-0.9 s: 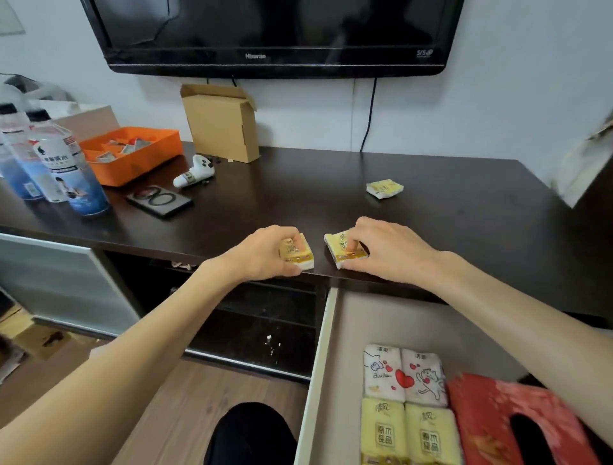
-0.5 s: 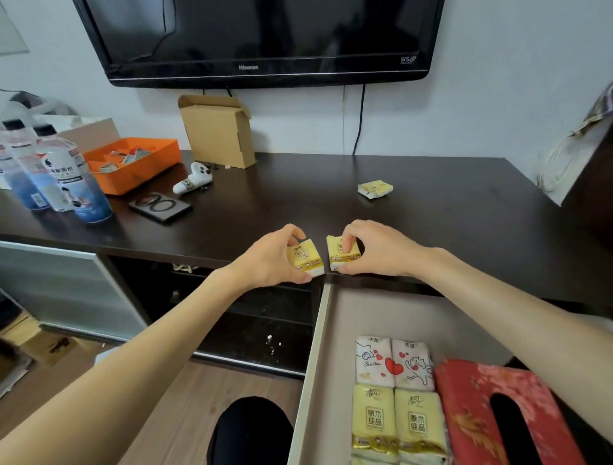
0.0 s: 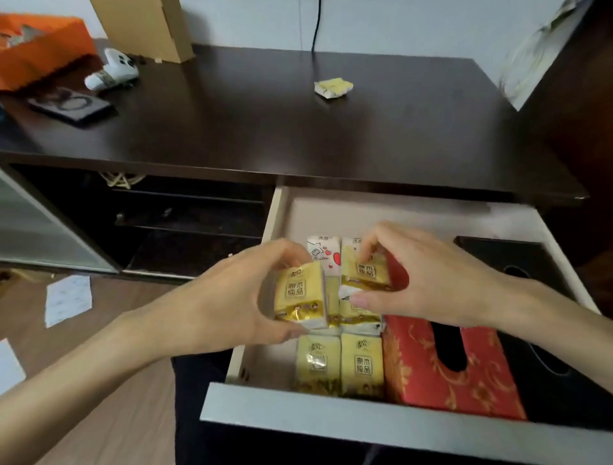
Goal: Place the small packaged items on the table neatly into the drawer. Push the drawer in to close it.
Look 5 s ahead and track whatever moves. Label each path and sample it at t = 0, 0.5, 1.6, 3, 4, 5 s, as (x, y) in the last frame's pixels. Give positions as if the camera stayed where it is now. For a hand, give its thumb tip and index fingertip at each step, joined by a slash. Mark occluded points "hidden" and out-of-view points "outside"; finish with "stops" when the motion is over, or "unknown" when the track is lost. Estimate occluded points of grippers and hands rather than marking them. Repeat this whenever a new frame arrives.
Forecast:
yellow tissue pack: (301, 293) (320, 352) stops
yellow tissue pack: (364, 270) (366, 354) (363, 349) stops
yellow tissue pack: (333, 88) (333, 88) (333, 88) (363, 231) (364, 260) hidden
drawer with silver handle: (417, 312) (417, 312) (417, 312) (417, 312) (427, 320) (410, 230)
left hand: (306, 335)/(320, 266) (321, 390)/(327, 335) (320, 292)/(328, 277) (325, 255)/(325, 248) outside/(318, 394) (284, 292)/(277, 260)
right hand: (353, 304)/(364, 262) (356, 397)/(362, 350) (356, 237)/(359, 244) (365, 260)/(369, 243) outside/(474, 387) (477, 306)/(501, 272)

